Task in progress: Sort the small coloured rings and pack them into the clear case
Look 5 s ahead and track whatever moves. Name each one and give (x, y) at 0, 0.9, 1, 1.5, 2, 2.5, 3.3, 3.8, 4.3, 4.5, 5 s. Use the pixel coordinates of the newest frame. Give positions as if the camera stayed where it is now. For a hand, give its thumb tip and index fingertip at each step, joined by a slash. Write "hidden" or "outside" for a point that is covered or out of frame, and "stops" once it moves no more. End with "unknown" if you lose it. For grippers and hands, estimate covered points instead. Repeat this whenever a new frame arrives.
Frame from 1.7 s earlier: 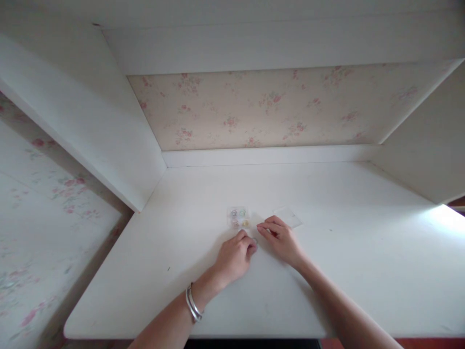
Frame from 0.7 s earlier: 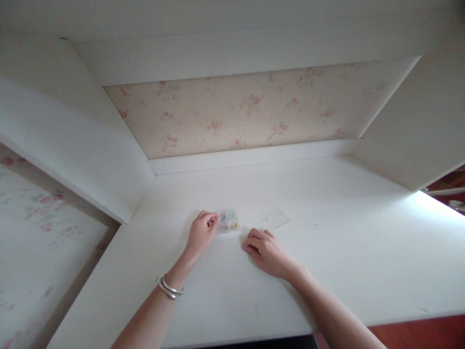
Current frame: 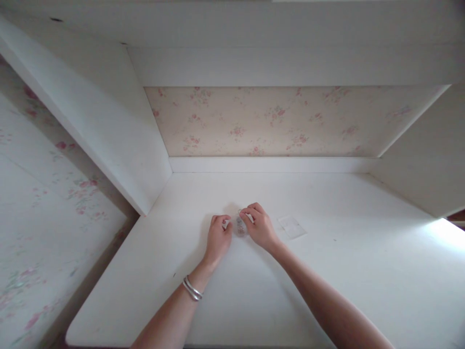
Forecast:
clear plastic case tray: (238, 225) (243, 225) (243, 225) (242, 226) (243, 229) (243, 230) (245, 232) (253, 234) (332, 210) (333, 212) (335, 216)
clear plastic case lid: (292, 228) (285, 224) (282, 224) (247, 222) (245, 227) (245, 228) (246, 229) (253, 232) (332, 208) (332, 210) (335, 215)
bunch of small coloured rings: (240, 226) (244, 225) (244, 225) (243, 227) (243, 230) (244, 231) (245, 233) (253, 235) (331, 211) (332, 213) (333, 216)
left hand: (229, 222)/(231, 218) (245, 237)/(236, 212) (245, 238)/(236, 212) (246, 242)/(238, 213) (247, 246)/(240, 215) (248, 250)/(239, 219) (241, 232)/(241, 223) (241, 227)/(239, 220) (240, 228)/(241, 224) (240, 228)/(241, 225) (245, 235)/(244, 238)
right hand: (243, 214)/(240, 215) (293, 229)/(288, 214) (295, 225)/(290, 212) (257, 217)/(256, 212) (256, 225)/(252, 220) (255, 226)/(252, 221) (247, 234)/(251, 222) (252, 239)/(255, 216) (327, 210)/(337, 202) (329, 212)/(340, 203) (253, 229)/(253, 235)

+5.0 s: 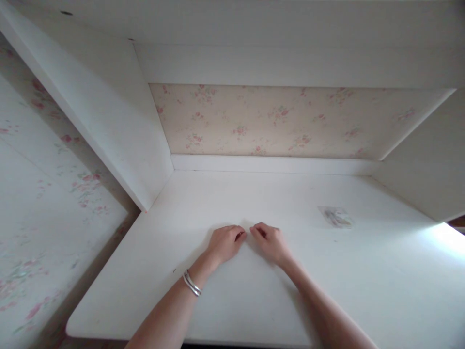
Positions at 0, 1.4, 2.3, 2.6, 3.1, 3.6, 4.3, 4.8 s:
clear plastic case tray: (336, 217) (336, 217) (337, 215) (333, 213) (251, 226) (247, 228) (222, 190) (234, 201)
clear plastic case lid: (336, 215) (336, 215) (337, 213) (334, 211) (254, 222) (249, 226) (261, 213) (261, 215)
bunch of small coloured rings: (334, 217) (334, 217) hidden hidden (250, 227) (245, 230) (229, 208) (220, 197)
left hand: (246, 234)/(245, 237) (245, 234)/(245, 236) (243, 234)/(244, 237) (243, 235)/(244, 239) (253, 249)/(243, 213) (256, 245)/(248, 218) (215, 199)/(224, 182) (214, 196)/(218, 176)
right hand: (254, 228)/(254, 234) (250, 239)/(248, 241) (325, 212)/(337, 202) (326, 212)/(336, 205) (253, 226)/(253, 215) (249, 230)/(245, 222) (267, 219)/(261, 214) (265, 219)/(262, 213)

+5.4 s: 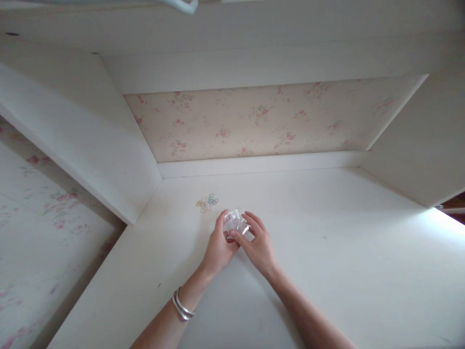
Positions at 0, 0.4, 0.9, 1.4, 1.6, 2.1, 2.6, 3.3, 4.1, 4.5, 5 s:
clear plastic case tray: (232, 224) (231, 237) (238, 246) (230, 230) (234, 229) (318, 214) stops
clear plastic case lid: (245, 230) (240, 235) (240, 243) (231, 227) (236, 226) (317, 212) (321, 215) stops
left hand: (245, 238)/(230, 213) (238, 234)/(232, 223) (230, 226)/(233, 226) (232, 231)/(223, 215) (233, 230)/(224, 215) (237, 233)/(241, 236) (241, 239)/(243, 242) (238, 246)/(244, 249) (237, 248)/(243, 250) (237, 248)/(244, 250) (238, 249)/(244, 245)
right hand: (235, 233)/(240, 216) (245, 224)/(243, 216) (244, 224)/(241, 225) (240, 231)/(236, 222) (248, 227)/(242, 220) (327, 212)/(326, 212) (332, 212)/(335, 211) (237, 242)/(237, 252) stops

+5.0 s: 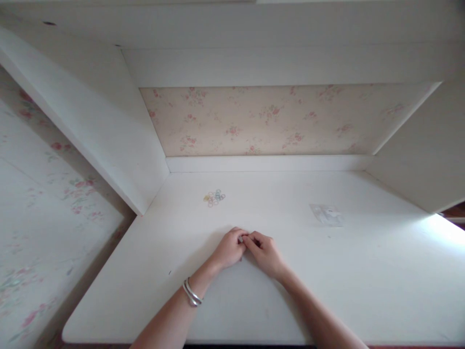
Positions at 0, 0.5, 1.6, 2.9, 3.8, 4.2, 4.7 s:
bunch of small coloured rings: (214, 198) (222, 197) (237, 212) (242, 212) (246, 210) stops
left hand: (247, 242)/(253, 240) (224, 199)/(222, 194) (227, 207)/(231, 202) (241, 217)/(242, 213) (241, 223)/(241, 226) (228, 238)/(229, 241) (222, 231)/(224, 233)
right hand: (246, 237)/(247, 246) (245, 238)/(251, 250) (253, 232)/(255, 243) (250, 215)/(244, 207) (252, 231)/(247, 228) (253, 229)/(249, 224) (253, 227)/(249, 221)

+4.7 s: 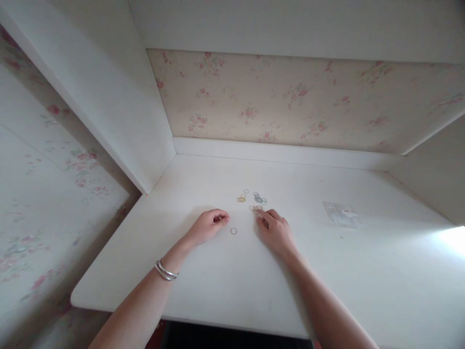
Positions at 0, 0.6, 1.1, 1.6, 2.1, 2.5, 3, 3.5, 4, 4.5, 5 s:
small pink ring: hidden (258, 210) (257, 209) (236, 225) (234, 225) (232, 226) (233, 229) stops
left hand: (229, 219)/(230, 220) (230, 219)/(230, 220) (230, 219)/(230, 220) (230, 219)/(231, 221) (233, 221)/(233, 226) (232, 222)/(232, 229) (233, 228)/(231, 230) (224, 224)/(233, 226) (225, 226)/(233, 229) (227, 222)/(234, 223) (251, 211)/(253, 211)
right hand: (260, 218)/(256, 211) (259, 214)/(256, 213) (263, 211)/(258, 211) (243, 229)/(236, 228) (242, 232)/(236, 231) (248, 228)/(242, 227) (250, 225)/(246, 224) (238, 236)/(233, 236) (237, 232)/(233, 233) (262, 217)/(258, 218) (268, 215)/(263, 214)

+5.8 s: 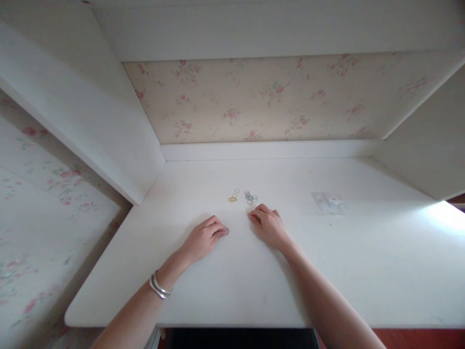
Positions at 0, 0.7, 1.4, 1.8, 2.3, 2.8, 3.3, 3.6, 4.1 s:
small pink ring: (248, 213) (247, 214) (224, 231) stops
small yellow ring: hidden hidden (230, 200) (230, 200) (230, 202) (233, 226) (233, 232) stops
left hand: (225, 232)/(227, 235) (226, 235)/(228, 235) (216, 225)/(219, 225) (215, 224)/(218, 224) (214, 225)/(218, 225) (215, 224)/(218, 223) (216, 222)/(219, 220) (221, 213)/(225, 212) (237, 204)/(238, 205)
right hand: (253, 215)/(250, 218) (251, 217)/(247, 218) (229, 232)/(224, 233) (237, 207)/(235, 203) (238, 204)/(236, 207) (239, 227)/(234, 226) (239, 236)/(234, 238) (239, 236)/(234, 236) (251, 223)/(246, 225)

